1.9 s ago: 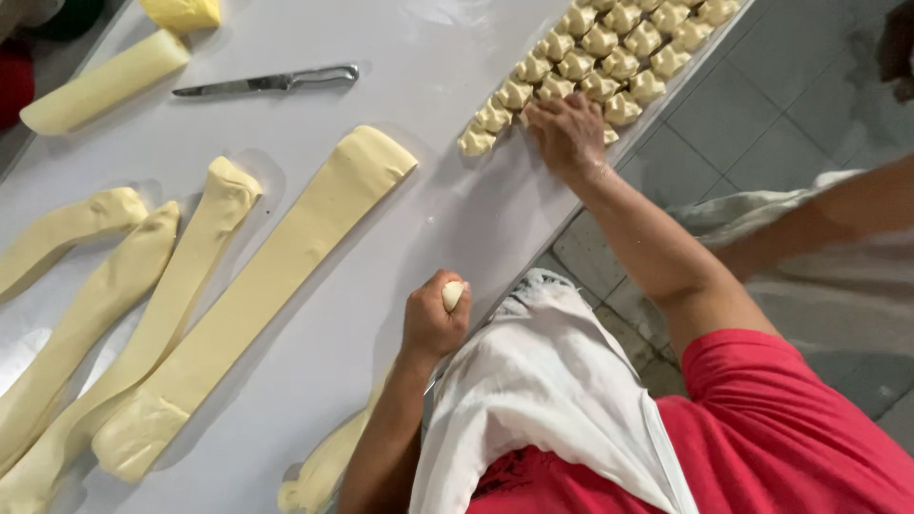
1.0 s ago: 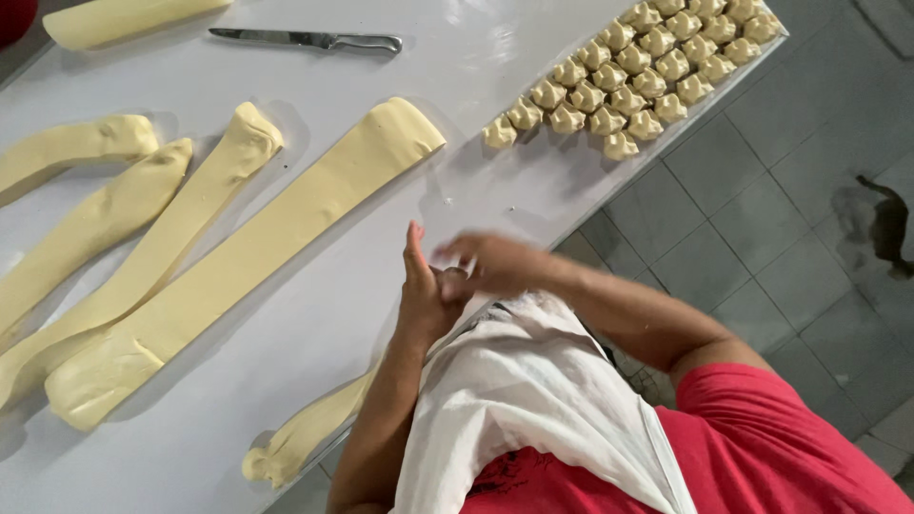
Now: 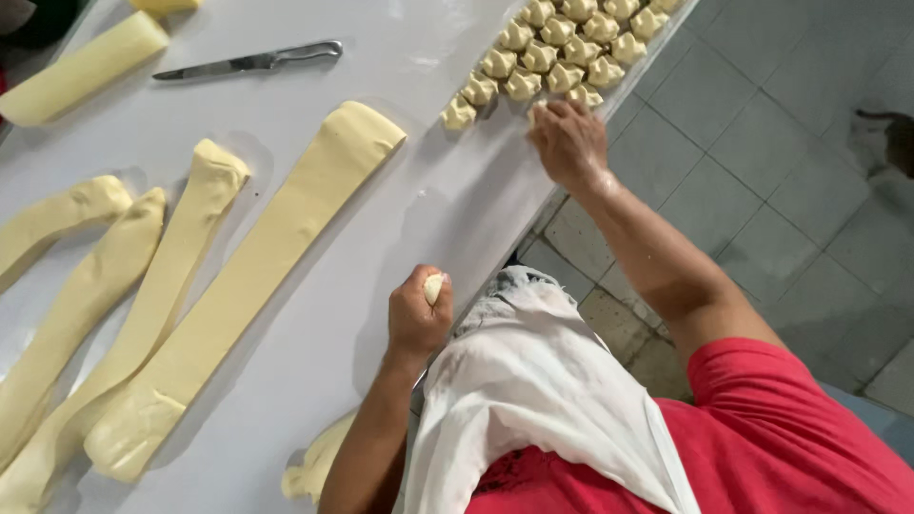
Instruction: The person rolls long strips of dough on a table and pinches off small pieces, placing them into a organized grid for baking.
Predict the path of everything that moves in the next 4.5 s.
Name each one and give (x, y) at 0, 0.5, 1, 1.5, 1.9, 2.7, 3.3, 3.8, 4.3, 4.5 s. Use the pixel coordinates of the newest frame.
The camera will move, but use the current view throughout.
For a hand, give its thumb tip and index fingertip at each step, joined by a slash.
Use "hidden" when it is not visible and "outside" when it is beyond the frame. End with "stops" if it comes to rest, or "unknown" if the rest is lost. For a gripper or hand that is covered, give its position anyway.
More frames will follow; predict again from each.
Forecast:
short dough rope: (326, 454) (321, 438) (316, 439) (318, 433) (310, 466) (358, 396) (348, 440) (347, 451) (340, 457) (336, 464)
small dough piece: hidden hidden (378, 297) (432, 224) (540, 135) (549, 125) (557, 117) stops
small dough piece: hidden hidden hidden hidden hidden (421, 267) (513, 134) (509, 103) stops
small dough piece: hidden hidden hidden hidden hidden hidden hidden hidden (407, 298) (422, 246)
left hand: (455, 280)/(450, 279) (459, 277)/(424, 232) (406, 303)/(386, 291) (454, 298)/(442, 287) (433, 294)/(427, 291) (414, 306)/(388, 284) (435, 300)/(430, 301) (458, 325)/(409, 285) (420, 306)/(411, 300) (435, 310)/(433, 305)
right hand: (523, 143)/(533, 122) (554, 108)/(560, 91) (377, 292)/(374, 275) (420, 216)/(439, 214) (539, 147)/(539, 126) (374, 295)/(383, 291) (509, 147)/(510, 125) (425, 321)/(419, 306) (388, 298)/(405, 295) (407, 240)/(427, 234)

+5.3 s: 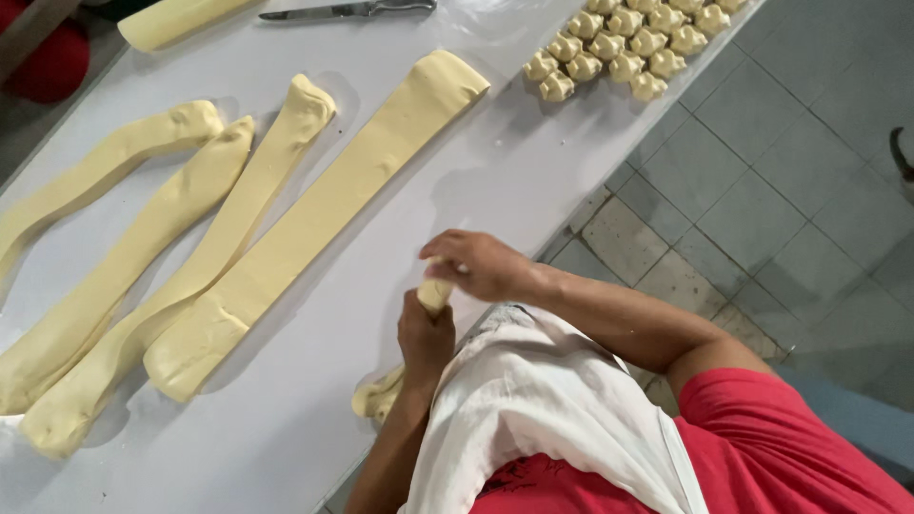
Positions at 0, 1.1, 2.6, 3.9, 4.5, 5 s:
short dough rope: (388, 388) (470, 257) (549, 229) (546, 256) (554, 183) (597, 203)
small dough piece: (434, 291) (611, 75) (667, 54) stops
small dough piece: hidden hidden hidden (658, 89) (703, 75) (703, 75)
left hand: (454, 296)/(428, 287) (562, 229)/(537, 175) (566, 227)/(538, 169) (565, 242)/(561, 231) (563, 199)/(553, 174) (614, 207)/(605, 199)
right hand: (427, 280)/(423, 257) (604, 90)/(608, 70) (568, 143)/(578, 105) (638, 112)/(649, 84) (560, 181)/(564, 157) (600, 135)/(615, 137)

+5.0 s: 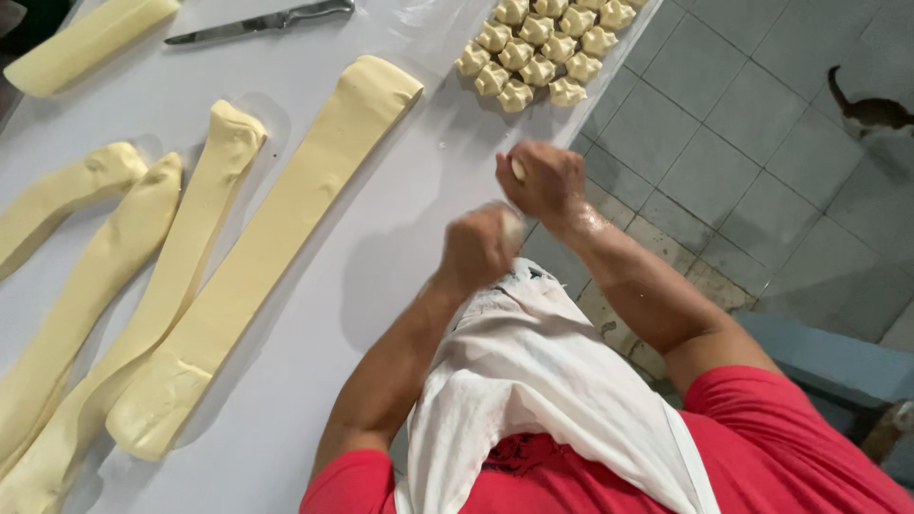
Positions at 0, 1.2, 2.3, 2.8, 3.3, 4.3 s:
short dough rope: (507, 228) (446, 293) (408, 315) (467, 179) (525, 153) (463, 259)
small dough piece: (517, 168) (538, 140) stops
small dough piece: hidden hidden hidden (472, 165) (513, 59) outside
left hand: (523, 229)/(513, 224) (421, 323)/(418, 294) (446, 310)/(417, 287) (499, 188)/(457, 155) (542, 148)/(532, 135) (487, 255)/(409, 212)
right hand: (499, 160)/(514, 159) (478, 286)/(459, 264) (446, 299)/(431, 272) (458, 164)/(472, 157) (492, 52)/(519, 55) (512, 136)/(497, 123)

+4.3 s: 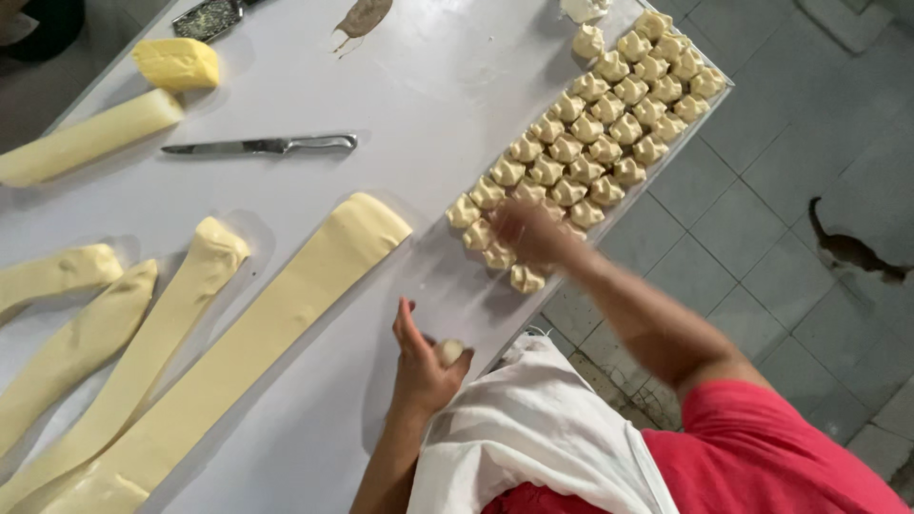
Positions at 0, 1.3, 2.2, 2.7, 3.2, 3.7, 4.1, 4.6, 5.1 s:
short dough rope: (448, 353) (469, 302) (520, 301) (552, 300) (484, 276) (492, 228) (500, 186) (495, 254) (447, 224)
left hand: (471, 350)/(404, 300) (490, 298)/(481, 298) (499, 257)/(471, 220) (542, 255)/(532, 241) (504, 273)/(453, 209) (471, 251)/(451, 229) (518, 207)/(515, 194) (514, 252)/(498, 213) (460, 242)/(448, 231)
right hand: (511, 239)/(500, 222) (581, 47)/(581, 38) (464, 233)/(482, 232) (535, 85)/(567, 59) (524, 156)/(523, 153) (443, 233)/(458, 224) (487, 101)/(509, 110) (540, 69)/(554, 42) (440, 230)/(441, 208)

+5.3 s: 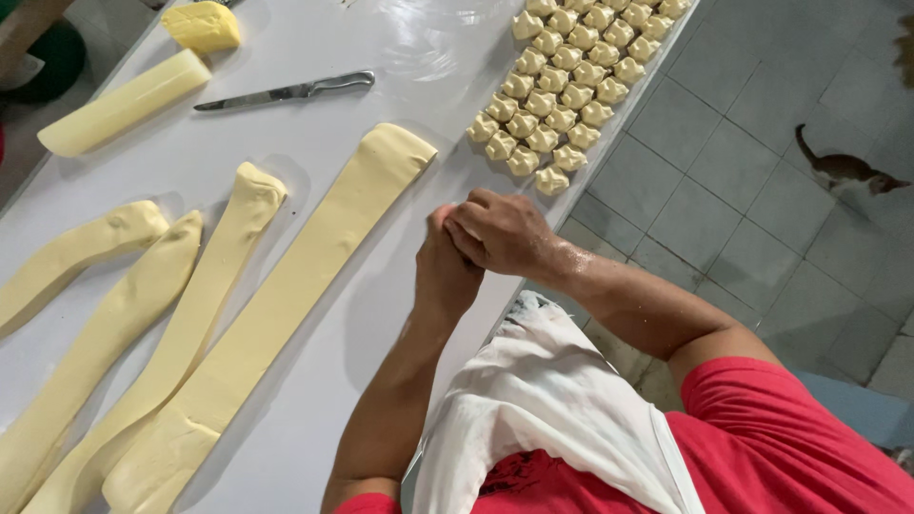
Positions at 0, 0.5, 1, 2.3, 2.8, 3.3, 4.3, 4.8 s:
short dough rope: (475, 244) (517, 251) (425, 299) hidden hidden hidden hidden hidden
wide long dough strip: (278, 314) (278, 314) (278, 314) (293, 330) (205, 445) outside (282, 456) (286, 450)
left hand: (479, 240)/(461, 216) (534, 245)/(522, 242) (437, 287)/(424, 281) (165, 448)/(176, 451) outside outside (441, 332)/(397, 308) (447, 307)/(419, 283)
right hand: (450, 225)/(463, 219) (518, 71)/(537, 47) (485, 191)/(478, 161) (434, 237)/(385, 178) (450, 251)/(423, 201) (451, 298)/(417, 252) (461, 321)/(434, 277) (452, 284)/(436, 257)

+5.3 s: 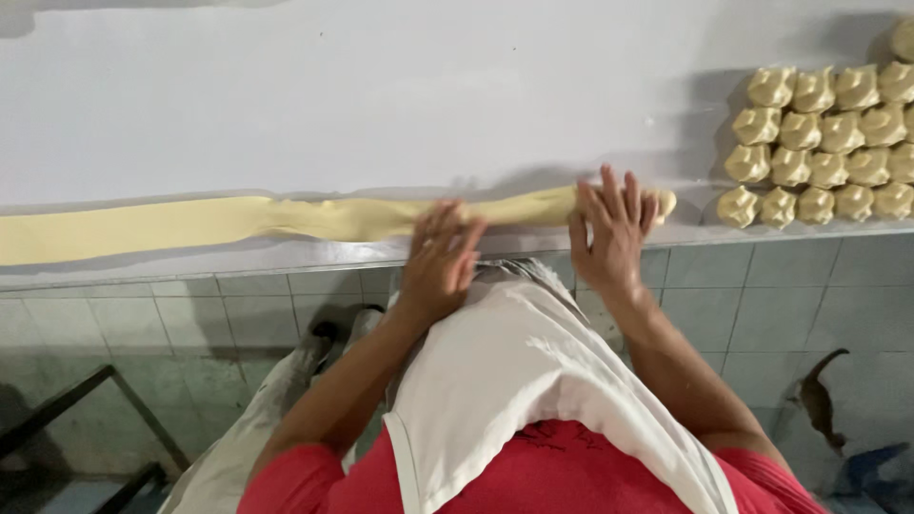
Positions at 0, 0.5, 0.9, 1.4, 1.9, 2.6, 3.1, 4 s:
wide long dough strip: (314, 218) (337, 154) (308, 168) (325, 243) (316, 267) (370, 306) (401, 289) (367, 318)
left hand: (477, 238)/(474, 197) (379, 130)/(345, 83) (274, 124)/(226, 81) (502, 215)/(501, 175) (434, 265)/(417, 220) (614, 308)/(616, 254) (697, 238)/(699, 193) (642, 262)/(630, 256)
right hand: (570, 210)/(577, 176) (571, 112)/(606, 67) (602, 81)/(637, 19) (515, 216)/(522, 171) (574, 252)/(588, 210) (620, 289)/(630, 253) (678, 220)/(687, 227) (767, 127)/(795, 110)

